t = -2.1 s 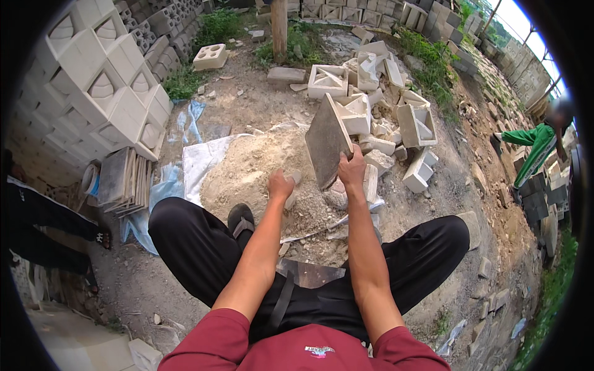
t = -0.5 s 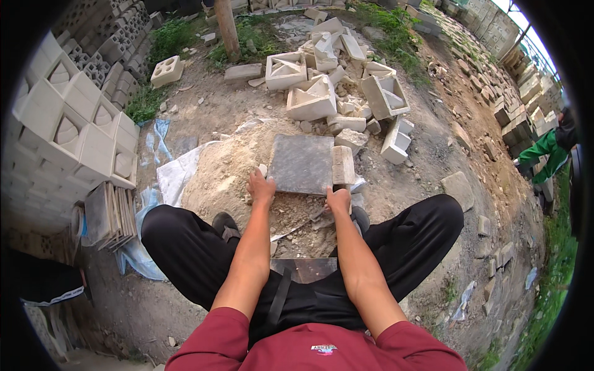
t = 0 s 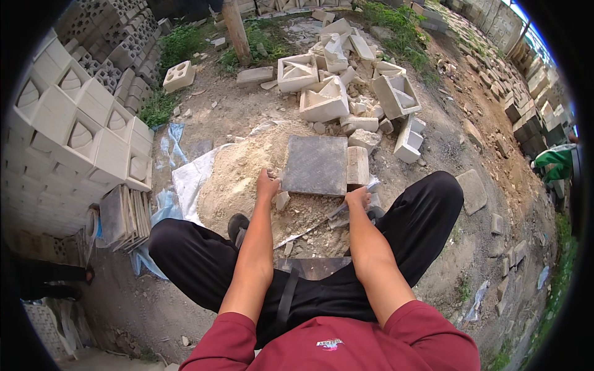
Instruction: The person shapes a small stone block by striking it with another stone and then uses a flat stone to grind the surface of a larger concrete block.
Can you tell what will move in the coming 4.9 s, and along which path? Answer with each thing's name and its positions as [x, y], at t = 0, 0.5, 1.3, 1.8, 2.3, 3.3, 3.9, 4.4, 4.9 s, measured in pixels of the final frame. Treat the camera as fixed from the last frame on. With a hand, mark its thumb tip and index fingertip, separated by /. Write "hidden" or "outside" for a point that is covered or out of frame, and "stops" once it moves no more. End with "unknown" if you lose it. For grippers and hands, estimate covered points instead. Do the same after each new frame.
block-headed mallet with wooden handle: [357, 166] [365, 157] [317, 155] [346, 158] [357, 164] [352, 158] [363, 168] [359, 162] [355, 157]
small pale stone chunk: [272, 174] [270, 197] [291, 154] [324, 165] [337, 169] hidden [338, 167] stops
left hand: [277, 178]/[272, 171] [276, 200]/[270, 198] [292, 158]/[288, 152] [323, 173]/[322, 167] [337, 177]/[335, 170] [338, 136]/[334, 131] [338, 178]/[336, 170] [331, 169]/[327, 169] [321, 99]/[314, 94]
right hand: [349, 195]/[364, 190] [351, 181]/[360, 186] [317, 184]/[324, 183] [334, 187]/[338, 193] [348, 195]/[356, 195] [348, 191]/[354, 192] [352, 201]/[354, 207] [348, 192]/[356, 197] [345, 190]/[350, 190]

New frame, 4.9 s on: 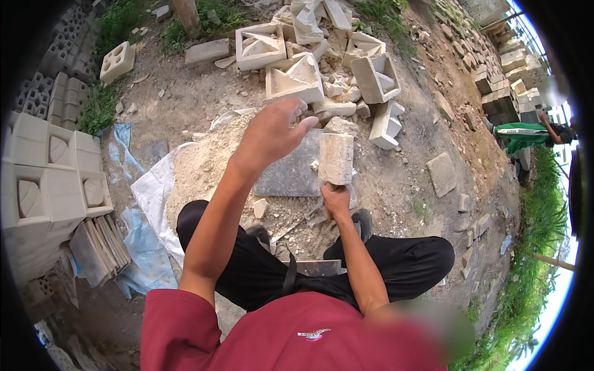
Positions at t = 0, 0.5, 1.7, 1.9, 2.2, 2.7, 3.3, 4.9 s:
block-headed mallet with wooden handle: [336, 160] [345, 157] [326, 166] [327, 161] [316, 163] [314, 160] [319, 153] [314, 150]
left hand: [315, 122]/[301, 108] [306, 138]/[289, 116] [305, 141]/[291, 122] [308, 140]/[295, 121] stops
right hand: [323, 188]/[327, 184] [325, 184]/[330, 182] [316, 190]/[324, 188] [317, 185]/[323, 186] [310, 191]/[318, 183] [310, 189]/[319, 181] [311, 181]/[318, 174] [311, 179]/[319, 172]

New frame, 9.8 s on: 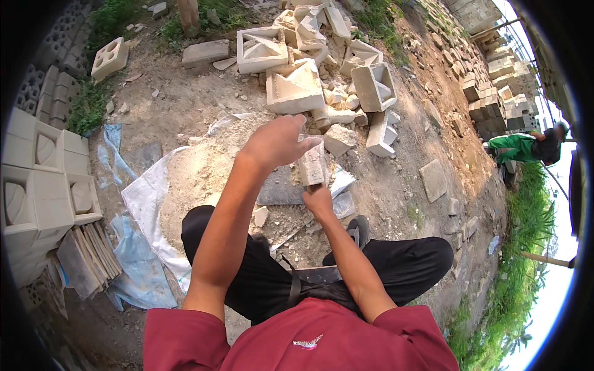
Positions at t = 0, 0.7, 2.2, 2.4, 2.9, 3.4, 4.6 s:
block-headed mallet with wooden handle: [312, 163] [308, 164] [340, 144] [346, 150] [339, 161] [332, 169] [335, 162]
left hand: [315, 142]/[299, 123] [312, 141]/[296, 122] [275, 164]/[268, 156] [276, 166]/[269, 157] [272, 172]/[268, 167] [287, 168]/[287, 159] [273, 175]/[268, 169]
right hand: [305, 189]/[315, 183] [296, 192]/[308, 184] [327, 164]/[326, 167] [326, 169]/[325, 173] [322, 189]/[325, 193] [323, 198]/[328, 195] [320, 187]/[323, 192]

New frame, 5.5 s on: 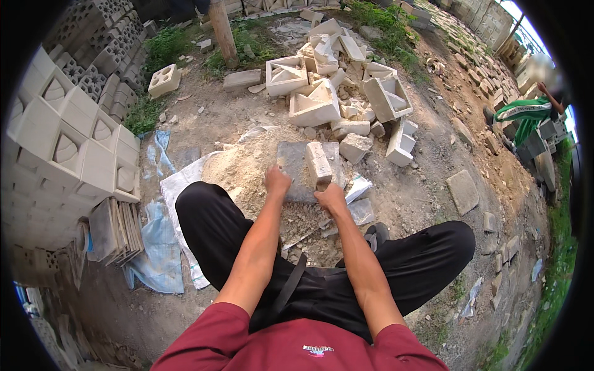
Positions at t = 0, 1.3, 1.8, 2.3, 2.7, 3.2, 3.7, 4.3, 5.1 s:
block-headed mallet with wooden handle: [318, 163] [304, 169] [334, 163] [325, 156] [318, 158] [312, 153] [328, 147] [340, 157] [345, 158]
left hand: [287, 174]/[281, 166] [278, 177]/[265, 168] [285, 177]/[272, 168] [277, 181]/[269, 172] [276, 181]/[270, 174] [274, 182]/[267, 174] [271, 183]/[267, 175] [272, 185]/[268, 176] [277, 186]/[269, 175]
right hand: [318, 192]/[328, 190] [306, 192]/[320, 193] [328, 191]/[338, 188] [321, 184]/[330, 186] [314, 185]/[324, 185] [310, 179]/[319, 182] [321, 182]/[330, 183] [336, 186]/[345, 184] [337, 186]/[347, 186]

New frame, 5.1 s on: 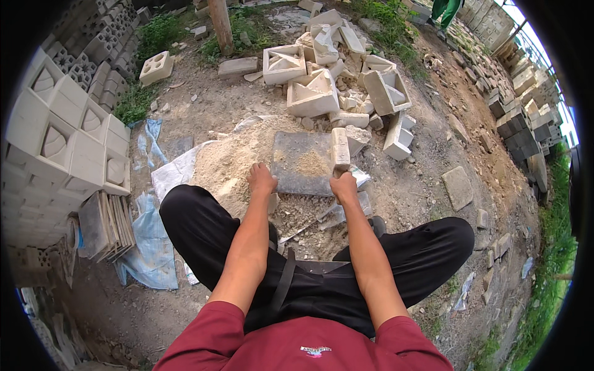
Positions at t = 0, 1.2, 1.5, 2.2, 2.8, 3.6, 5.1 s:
block-headed mallet with wooden handle: [340, 150] [294, 157] [284, 142] [353, 157] [339, 148] [350, 148] [335, 156]
small pale stone chunk: hidden hidden hidden [296, 160] [317, 159] [318, 160] [265, 167]
left hand: [270, 178]/[262, 167] [273, 181]/[261, 167] [271, 182]/[260, 169] [297, 169]/[292, 155] [313, 168]/[312, 160] [314, 167]/[314, 162] [273, 169]/[259, 165]
right hand: [331, 179]/[341, 178] [294, 183]/[305, 180] [284, 178]/[295, 177] [335, 181]/[340, 188] [331, 180]/[341, 178] [340, 175]/[344, 179] [329, 184]/[335, 188]

